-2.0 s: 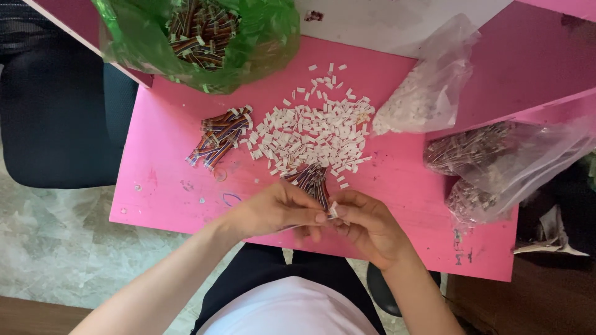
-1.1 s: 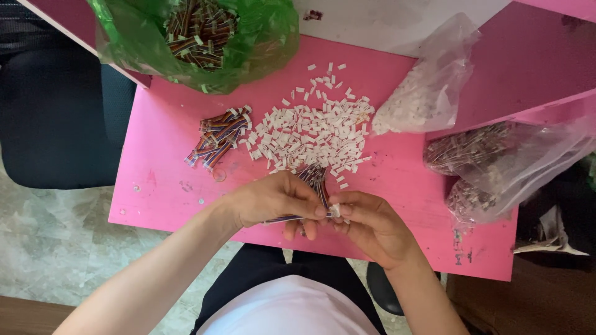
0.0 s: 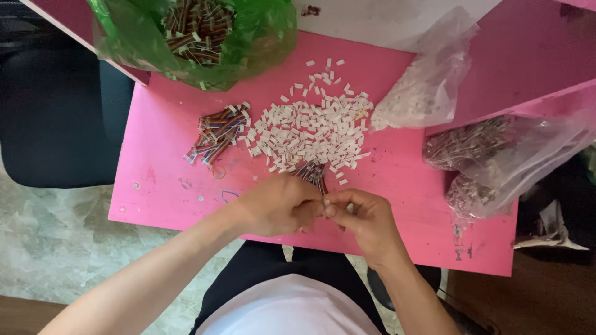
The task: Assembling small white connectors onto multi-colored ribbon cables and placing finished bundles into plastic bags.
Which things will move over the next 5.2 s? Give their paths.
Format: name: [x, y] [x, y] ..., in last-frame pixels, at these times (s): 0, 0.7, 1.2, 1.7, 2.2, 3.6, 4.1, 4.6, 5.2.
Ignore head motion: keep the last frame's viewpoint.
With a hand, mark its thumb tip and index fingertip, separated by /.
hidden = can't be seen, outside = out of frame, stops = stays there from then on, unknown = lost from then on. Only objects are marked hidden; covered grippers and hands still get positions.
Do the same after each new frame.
multi-colored ribbon cable: [311, 203] [310, 202] [311, 199] [308, 198] [307, 197] [307, 187] [224, 116] hidden hidden
small white connector: [327, 203] [330, 197] [331, 199] [329, 199] [323, 202] [320, 189] hidden hidden hidden
left hand: [312, 210]/[314, 216] [315, 192]/[314, 204] [316, 208]/[312, 213] [320, 208]/[319, 217] [306, 204]/[306, 206] [310, 191]/[305, 190] [242, 127]/[237, 117] [329, 194]/[335, 198] [326, 186]/[336, 191]
right hand: [328, 212]/[327, 202] [335, 201]/[331, 193] [338, 203]/[332, 194] [331, 206]/[326, 197] [323, 208]/[321, 198] [324, 187]/[319, 191] [322, 208]/[335, 207] [337, 203]/[334, 211] [341, 196]/[327, 196]

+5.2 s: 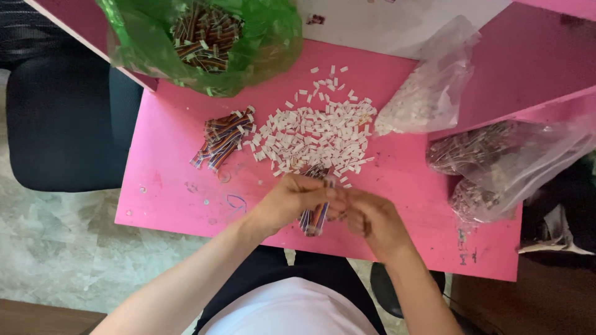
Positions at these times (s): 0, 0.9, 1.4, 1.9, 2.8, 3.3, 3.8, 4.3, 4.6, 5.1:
multi-colored ribbon cable: [323, 212] [304, 229] [306, 228] [295, 221] [298, 221] [305, 217] [315, 208] [310, 208] [316, 204] [324, 189]
small white connector: hidden [337, 209] [341, 215] [335, 208] [335, 211] [333, 207] [331, 200] [323, 201] [328, 197] [335, 189]
left hand: [330, 191]/[339, 196] [327, 214]/[334, 218] [330, 220]/[333, 225] [320, 215]/[323, 220] [321, 215]/[324, 222] [323, 214]/[322, 220] [317, 203]/[318, 214] [314, 207]/[310, 208] [321, 203]/[314, 204] [317, 196]/[318, 193]
right hand: [344, 201]/[331, 201] [346, 211]/[334, 200] [346, 209]/[335, 200] [348, 208]/[335, 200] [348, 210]/[337, 204] [342, 209]/[334, 204] [338, 203]/[333, 197] [330, 205]/[326, 198] [333, 201]/[329, 194] [342, 190]/[337, 187]

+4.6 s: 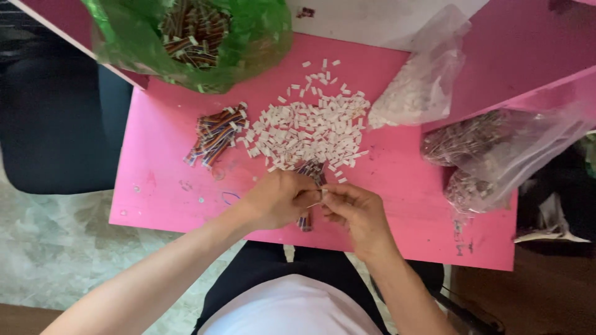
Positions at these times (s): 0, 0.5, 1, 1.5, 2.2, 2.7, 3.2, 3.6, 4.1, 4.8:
multi-colored ribbon cable: [310, 198] [318, 183] [317, 183] [245, 139] [227, 118] stops
multi-colored ribbon cable: hidden hidden hidden [331, 195] [331, 203] [332, 171] [319, 175] [318, 200] [301, 205] [296, 205]
left hand: [316, 198]/[309, 199] [312, 191]/[313, 188] [311, 193]/[311, 187] [266, 163]/[272, 156] [327, 200]/[336, 200] [319, 188]/[321, 195] [328, 196]/[337, 191] [315, 169]/[329, 169] [320, 180]/[328, 186] [323, 188]/[329, 198]
right hand: [329, 196]/[324, 189] [338, 185]/[333, 182] [333, 188]/[328, 183] [333, 192]/[332, 192] [334, 209]/[336, 217] [337, 194]/[327, 189] [327, 195]/[325, 197] [338, 193]/[329, 190] [347, 184]/[333, 166] [347, 185]/[336, 180]

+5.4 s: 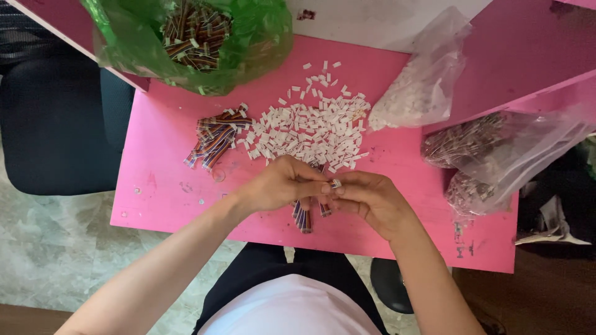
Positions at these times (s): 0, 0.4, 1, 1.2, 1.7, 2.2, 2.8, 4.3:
multi-colored ribbon cable: [303, 193] [295, 191] [293, 190] [292, 191] [291, 192] [312, 186] [312, 186] hidden
small white connector: [336, 184] [335, 184] [333, 184] [331, 182] [328, 187] [324, 187] [322, 187] hidden
bunch of ribbon cables with white connectors: [217, 137] [217, 137] [217, 137] [217, 137] [217, 137] [217, 137] [217, 137] [220, 122]
left hand: [325, 188]/[330, 194] [322, 187]/[325, 196] [319, 186]/[324, 193] [320, 186]/[322, 194] [318, 186]/[318, 195] [317, 189]/[315, 195] [311, 192]/[309, 194] [230, 131]/[224, 108]
right hand: [345, 188]/[334, 180] [348, 181]/[337, 175] [346, 181]/[336, 176] [344, 182]/[335, 176] [337, 188]/[332, 181] [329, 189]/[325, 184] [326, 191]/[322, 184] unknown

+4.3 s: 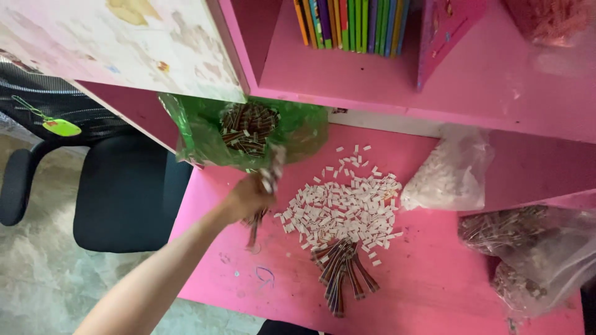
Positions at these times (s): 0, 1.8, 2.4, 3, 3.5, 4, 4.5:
clear plastic bag: hidden [548, 309] [354, 264] [364, 268] [370, 273] [321, 248] [281, 231]
large bundle of ribbon cables: hidden [527, 314] [341, 253] [356, 267] [367, 275] [358, 284] [355, 278]
left hand: [270, 204]/[267, 182] outside/[421, 303] [315, 251]/[341, 232] [348, 237]/[351, 232] [346, 244]/[343, 246] [294, 213]/[300, 213] [247, 204]/[261, 204]

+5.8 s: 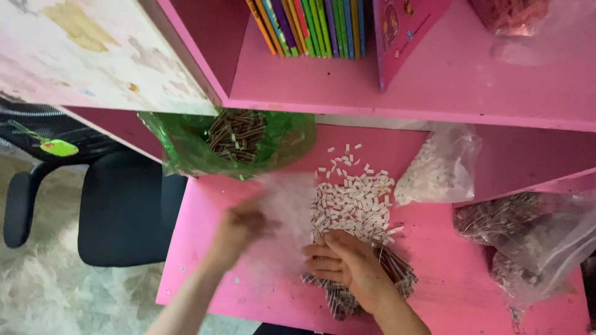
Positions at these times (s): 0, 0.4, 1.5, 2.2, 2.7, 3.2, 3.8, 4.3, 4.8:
clear plastic bag: [282, 223] [350, 159] hidden [364, 155] stops
handful of white connectors: hidden hidden hidden [329, 204] [340, 209] [358, 200] [350, 279] [363, 281] [361, 275]
multi-colored ribbon cable: hidden hidden hidden hidden [307, 262] [309, 246] [335, 236] [326, 272] [327, 266]
left hand: [259, 225]/[267, 195] [324, 143]/[325, 139] [384, 142]/[387, 129] [282, 232]/[283, 228] [298, 264]/[296, 260] [303, 251]/[301, 247] [322, 262]/[325, 252] [325, 252]/[338, 252] [329, 262]/[338, 268]
right hand: [333, 236]/[325, 243] [415, 256]/[414, 250] [406, 240]/[406, 232] [308, 206]/[309, 188] [320, 213]/[324, 194] [359, 174]/[354, 178] [338, 258]/[336, 266] [349, 266]/[342, 277] [360, 249]/[337, 247]

